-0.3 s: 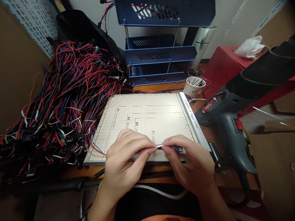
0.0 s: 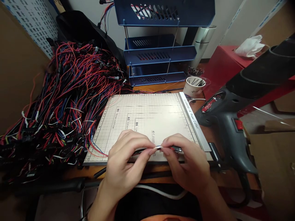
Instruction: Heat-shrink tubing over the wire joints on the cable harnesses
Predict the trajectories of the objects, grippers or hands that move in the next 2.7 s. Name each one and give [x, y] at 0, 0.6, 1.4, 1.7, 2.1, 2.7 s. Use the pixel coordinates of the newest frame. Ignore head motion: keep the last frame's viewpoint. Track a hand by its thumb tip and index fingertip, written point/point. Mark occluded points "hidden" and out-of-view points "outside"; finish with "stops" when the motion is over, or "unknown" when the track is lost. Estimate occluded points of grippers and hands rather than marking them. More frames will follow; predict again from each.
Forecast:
red, blue and black cable harness: [158, 148] [157, 147] [159, 134] [159, 133] [157, 132] [156, 131]
black heat gun: [236, 99] [236, 99] [236, 99] [236, 99] [236, 99] [242, 93]
left hand: [151, 146]/[155, 148] [149, 146]/[153, 145] [155, 139]/[161, 127] [154, 139]/[160, 134] [153, 139]/[156, 134] [150, 137]/[155, 136]
right hand: [164, 145]/[162, 148] [166, 143]/[164, 147] [172, 129]/[170, 130] [193, 126]/[192, 122] [243, 119]/[240, 113] [266, 98]/[207, 96]

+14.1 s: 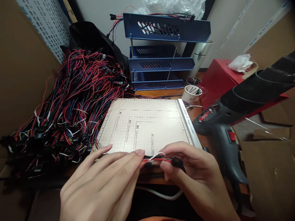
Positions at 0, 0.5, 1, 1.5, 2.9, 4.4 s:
red, blue and black cable harness: [148, 160] [152, 160] [152, 159] [149, 156] [151, 155] [35, 64]
left hand: [132, 170]/[144, 161] [141, 171]/[151, 164] [144, 166]/[151, 164] [142, 157]/[149, 157] [143, 155]/[148, 156] [45, 74]/[45, 84]
right hand: [157, 159]/[154, 160] [158, 157]/[153, 160] [155, 158]/[148, 159] [153, 157]/[148, 158] [156, 155]/[154, 157] [129, 170]/[129, 153]

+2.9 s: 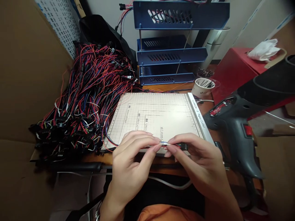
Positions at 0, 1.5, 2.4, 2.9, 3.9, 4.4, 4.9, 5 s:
red, blue and black cable harness: [163, 144] [54, 57] hidden hidden hidden hidden hidden hidden
red, blue and black cable harness: hidden hidden hidden hidden [174, 83] [170, 98] [170, 104] [171, 104]
left hand: [155, 144]/[160, 145] [62, 67]/[63, 76] [172, 91]/[169, 88] [179, 91]/[177, 89] [170, 85]/[172, 86] [158, 101]/[160, 105] [158, 111]/[160, 116] [160, 112]/[162, 117]
right hand: [167, 145]/[165, 147] [140, 158]/[140, 142] [170, 125]/[170, 134] [169, 127]/[169, 135] [171, 126]/[170, 133] [208, 106]/[181, 113] [198, 106]/[185, 117] [197, 105]/[188, 117]

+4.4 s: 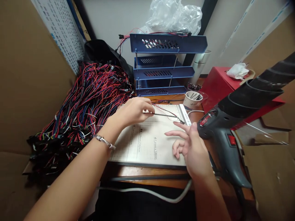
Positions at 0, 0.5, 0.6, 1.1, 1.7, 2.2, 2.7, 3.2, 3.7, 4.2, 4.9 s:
red, blue and black cable harness: [162, 110] [162, 116] [163, 116] [155, 116] [156, 118] [146, 147] [135, 144] [156, 123] [149, 153] [145, 119] [160, 133]
left hand: [152, 113]/[154, 116] [152, 123]/[154, 127] [153, 124]/[155, 128] [148, 122]/[148, 120] [166, 140]/[166, 142] [146, 118]/[150, 116] [134, 119]/[131, 113] [140, 147]/[140, 153] [136, 135]/[142, 130] [114, 134]/[122, 113] [154, 136]/[165, 129]
right hand: [191, 120]/[173, 124] [185, 119]/[177, 128] [183, 119]/[179, 128] [167, 128]/[167, 132] [169, 136]/[168, 140] [164, 195]/[161, 190] [168, 202]/[166, 199] [189, 143]/[183, 155] [204, 160]/[196, 172] [179, 128]/[173, 136] [173, 130]/[166, 140]

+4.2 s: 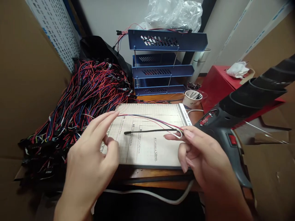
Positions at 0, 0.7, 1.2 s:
red, blue and black cable harness: [145, 120] [160, 134] [164, 140]
left hand: [113, 136]/[121, 113] [154, 137]/[166, 130] [162, 141]/[168, 139]
right hand: [181, 129]/[174, 136] [175, 131]/[167, 141] [169, 136]/[168, 140]

